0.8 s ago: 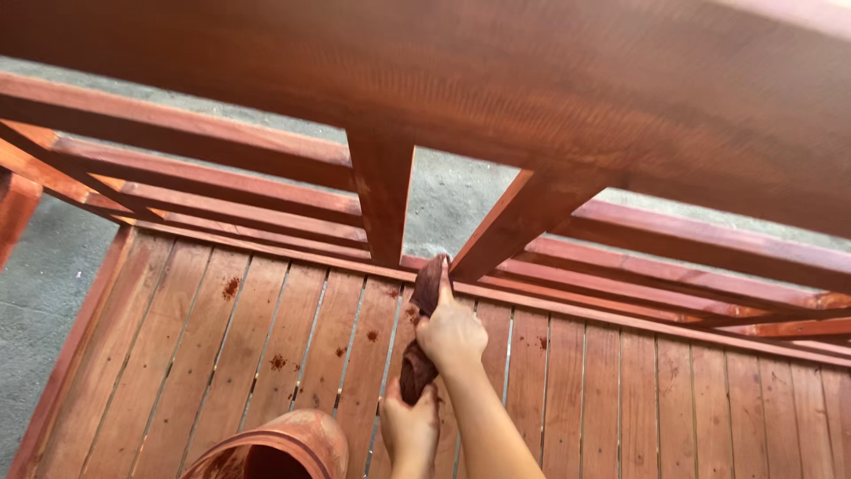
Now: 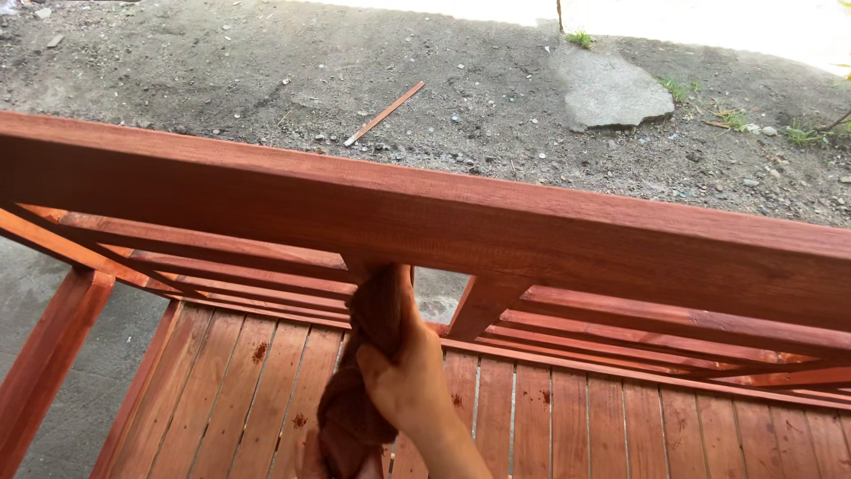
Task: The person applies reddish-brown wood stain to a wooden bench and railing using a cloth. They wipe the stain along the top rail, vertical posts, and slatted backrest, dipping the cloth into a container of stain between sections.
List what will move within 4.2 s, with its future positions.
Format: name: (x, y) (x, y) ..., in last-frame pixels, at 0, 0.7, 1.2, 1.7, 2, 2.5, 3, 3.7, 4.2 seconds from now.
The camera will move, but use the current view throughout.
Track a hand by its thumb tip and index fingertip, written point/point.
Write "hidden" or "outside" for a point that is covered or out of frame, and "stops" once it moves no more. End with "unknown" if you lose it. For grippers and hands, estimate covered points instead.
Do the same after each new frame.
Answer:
brown stain-soaked cloth: (362, 373) (367, 363) (375, 353) (400, 377) (408, 375) (422, 378) (424, 389) (441, 394) (480, 423)
left hand: (359, 421)/(339, 408) (389, 400)/(364, 379) (393, 400)/(362, 377) (413, 427)/(380, 411) (424, 411)/(405, 399) (399, 399)/(368, 368) (461, 424)/(453, 393) (452, 401)/(450, 379) (453, 407)/(439, 382)
right hand: (370, 348)/(395, 256) (369, 359)/(385, 273) (377, 343)/(384, 279) (401, 359)/(404, 340) (413, 354)/(413, 333) (461, 361)/(459, 343) (483, 391)/(447, 371) (483, 390)/(488, 339) (503, 386)/(505, 358)

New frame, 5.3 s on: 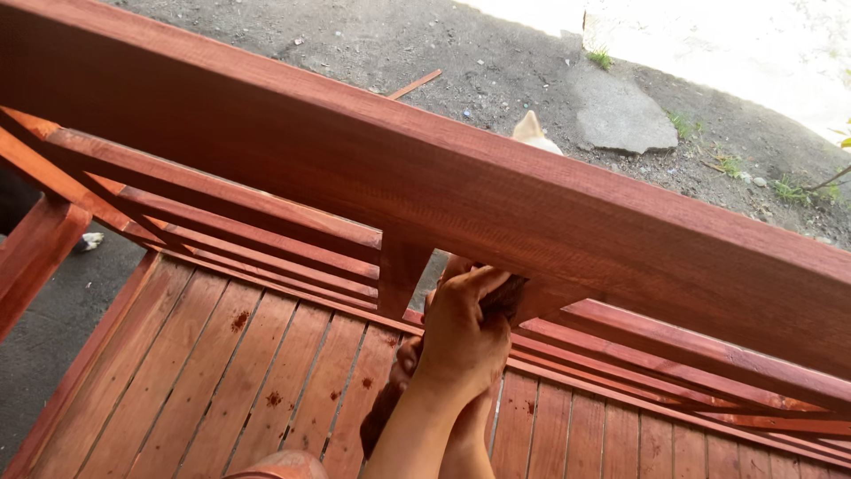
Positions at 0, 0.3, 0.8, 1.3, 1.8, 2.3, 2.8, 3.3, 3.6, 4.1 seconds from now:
brown stain-soaked cloth: (495, 309) (488, 333) (475, 319) (392, 378) (440, 362) (423, 325) (424, 358) (425, 395) (418, 386) (453, 381)
left hand: (492, 312)/(523, 264) (478, 362)/(513, 301) (464, 341)/(484, 291) (437, 362)/(449, 327) (434, 380)/(443, 336) (425, 359)/(427, 323) (416, 367)/(417, 331) (388, 380)/(388, 347) (380, 362)/(399, 348) (357, 337)/(329, 327)
right hand: (468, 389)/(457, 362) (465, 382)/(453, 357) (441, 386)/(430, 370) (423, 393)/(411, 382) (419, 401)/(407, 391) (422, 404)/(407, 393) (414, 409)/(400, 398) (467, 408)/(447, 397) (444, 380)/(442, 366) (447, 384)/(504, 366)

